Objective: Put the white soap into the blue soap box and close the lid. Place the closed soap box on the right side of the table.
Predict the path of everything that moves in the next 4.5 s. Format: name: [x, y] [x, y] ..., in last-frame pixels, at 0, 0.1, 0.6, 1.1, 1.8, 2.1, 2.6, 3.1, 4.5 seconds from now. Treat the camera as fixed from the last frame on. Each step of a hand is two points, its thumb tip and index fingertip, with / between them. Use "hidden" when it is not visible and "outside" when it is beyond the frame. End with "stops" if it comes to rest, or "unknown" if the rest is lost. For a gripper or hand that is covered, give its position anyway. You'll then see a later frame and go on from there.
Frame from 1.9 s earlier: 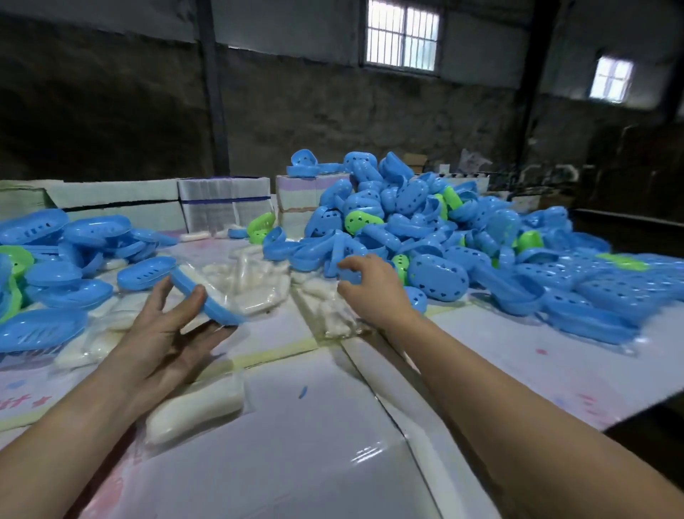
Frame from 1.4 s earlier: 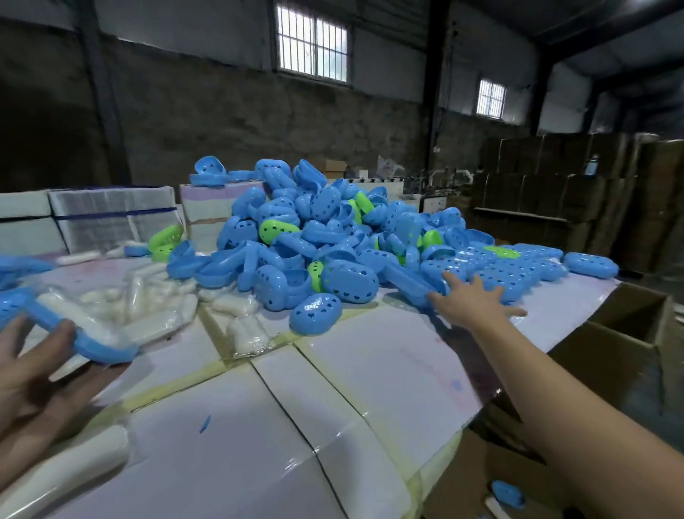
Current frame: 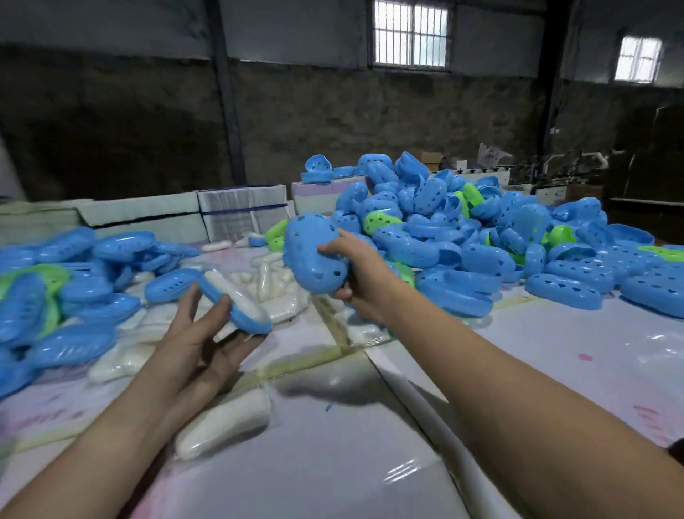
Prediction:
blue slotted soap box base: [232, 306] [225, 308] [231, 308] [242, 318] [232, 309] [227, 307] [229, 305] [232, 309] hidden
wrapped white soap bar: [237, 295] [232, 295] [242, 301] [256, 318] hidden hidden hidden hidden hidden
blue perforated soap box lid: [315, 254] [274, 264] [251, 287] [252, 295] [245, 300] [241, 299] [241, 299] [243, 304] hidden
left hand: [221, 291]/[212, 272] [228, 297]/[220, 269] [242, 302]/[236, 271] [249, 305]/[253, 279] [242, 304]/[229, 268] [240, 303]/[224, 269] [247, 307]/[234, 267] [247, 308]/[232, 266] unknown
right hand: [319, 250]/[317, 241] [276, 257]/[271, 249] [245, 282]/[244, 249] [243, 279]/[235, 269] [243, 277]/[239, 264] [239, 278]/[239, 260] [239, 281]/[237, 264] [245, 285]/[239, 264] unknown

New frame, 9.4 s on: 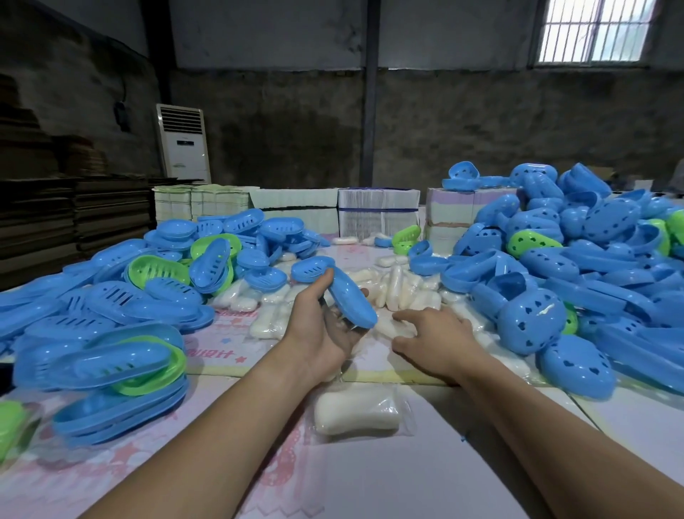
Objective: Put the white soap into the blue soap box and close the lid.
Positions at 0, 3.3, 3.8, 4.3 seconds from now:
blue slotted soap box base: [351, 297] hidden [369, 296] [365, 321]
wrapped white soap bar: [393, 324] hidden [370, 285] [376, 316]
blue perforated soap box lid: hidden outside [430, 245] [391, 294]
right hand: [394, 334]/[393, 307] outside [419, 236]/[431, 216] [380, 276]/[375, 270]

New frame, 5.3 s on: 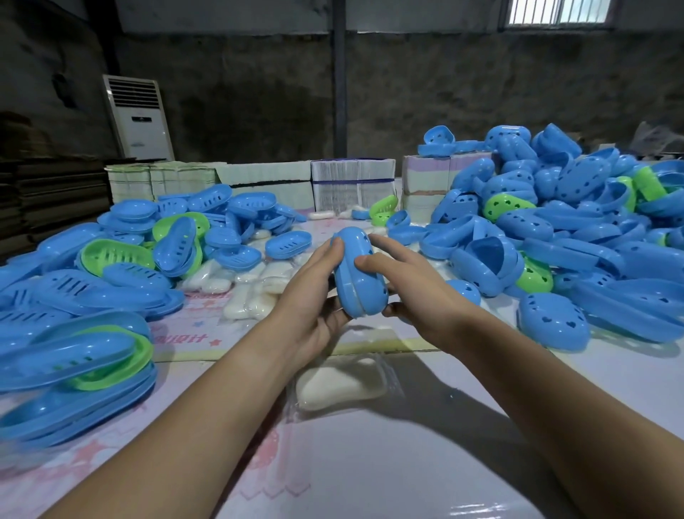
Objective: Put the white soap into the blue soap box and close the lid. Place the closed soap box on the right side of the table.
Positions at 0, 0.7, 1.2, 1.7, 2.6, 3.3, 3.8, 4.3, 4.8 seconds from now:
blue slotted soap box base: [347, 276] [342, 265] [352, 265] [367, 266] hidden hidden hidden hidden hidden
blue perforated soap box lid: [364, 270] [359, 261] [365, 262] [379, 259] hidden hidden hidden hidden hidden
left hand: [341, 239]/[357, 246] [334, 232]/[345, 227] [350, 235]/[357, 219] [342, 226]/[374, 228] unknown
right hand: [356, 258]/[356, 234] [351, 260]/[361, 220] [360, 263]/[361, 215] [355, 265]/[375, 207] unknown

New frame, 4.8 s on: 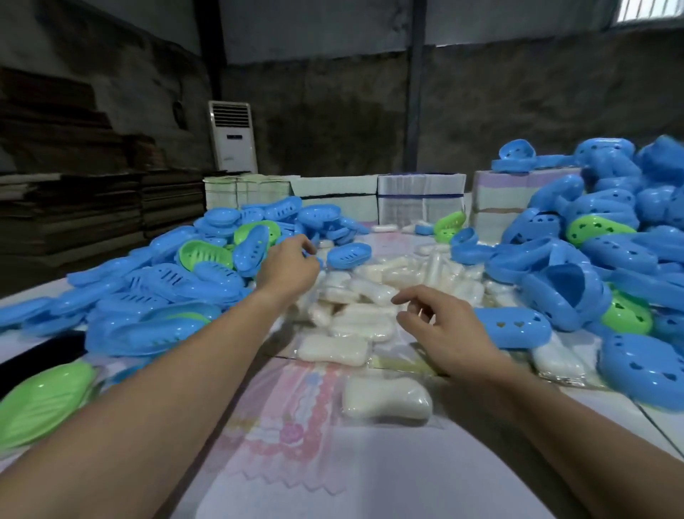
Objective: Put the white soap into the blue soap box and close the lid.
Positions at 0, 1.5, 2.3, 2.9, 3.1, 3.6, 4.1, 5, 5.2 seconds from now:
blue slotted soap box base: hidden [355, 266] [316, 242] [348, 260] [358, 259] [394, 278] [418, 300] [385, 287] [386, 287]
wrapped white soap bar: [387, 399] [387, 399] [387, 399] [378, 388] [386, 381] [449, 263] [431, 292] [389, 276] [390, 279]
blue perforated soap box lid: [508, 327] [508, 327] [508, 327] [508, 327] [508, 327] [508, 327] [508, 327] [486, 325] [491, 325]
left hand: [307, 259]/[315, 254] [347, 288]/[355, 270] [323, 255]/[321, 239] [341, 265]/[351, 256] [355, 270]/[367, 250] [381, 256]/[383, 240] [418, 276]/[431, 258] [372, 262]/[401, 269] [371, 263]/[405, 271]
right hand: [400, 310]/[390, 302] [416, 302]/[404, 294] [393, 318]/[386, 308] [373, 402]/[346, 346] [380, 393]/[355, 343] [444, 260]/[461, 229] [424, 277]/[433, 261] [471, 346]/[458, 295] [481, 338]/[471, 292]

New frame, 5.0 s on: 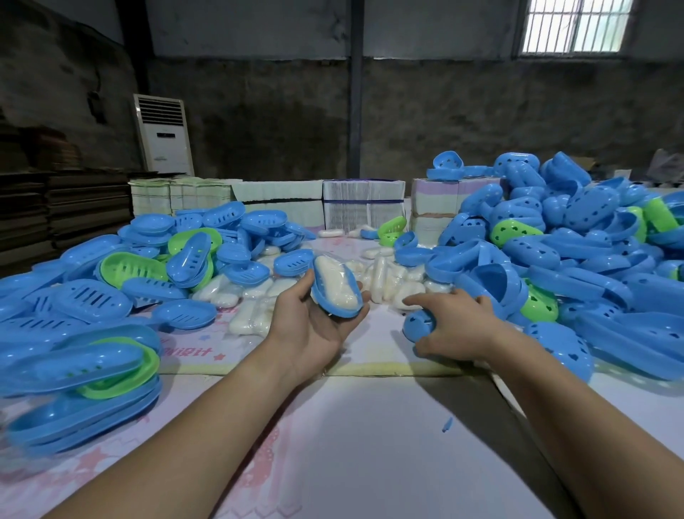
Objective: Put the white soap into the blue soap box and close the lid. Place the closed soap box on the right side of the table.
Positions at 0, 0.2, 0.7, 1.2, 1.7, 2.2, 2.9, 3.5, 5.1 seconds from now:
blue slotted soap box base: [333, 293] [334, 293] [355, 308] [355, 310] [343, 290] [352, 305] [358, 300] [360, 295] hidden
wrapped white soap bar: [337, 282] [337, 285] [358, 303] [358, 304] [345, 284] [358, 301] hidden hidden hidden
blue perforated soap box lid: [427, 324] [432, 323] [396, 339] [395, 342] [392, 315] [393, 287] [369, 297] [371, 293] hidden
left hand: [320, 269]/[348, 275] [319, 270]/[352, 276] [347, 279]/[385, 297] [354, 280]/[387, 297] [334, 263]/[377, 269] [353, 272]/[384, 285] [350, 267]/[359, 253] [355, 265]/[362, 243] unknown
right hand: [416, 345]/[402, 297] [424, 337]/[413, 293] [400, 276]/[401, 258] [381, 322]/[379, 321] [388, 285]/[366, 291] [380, 278]/[396, 251] [354, 293]/[375, 260] [362, 286]/[379, 253] unknown

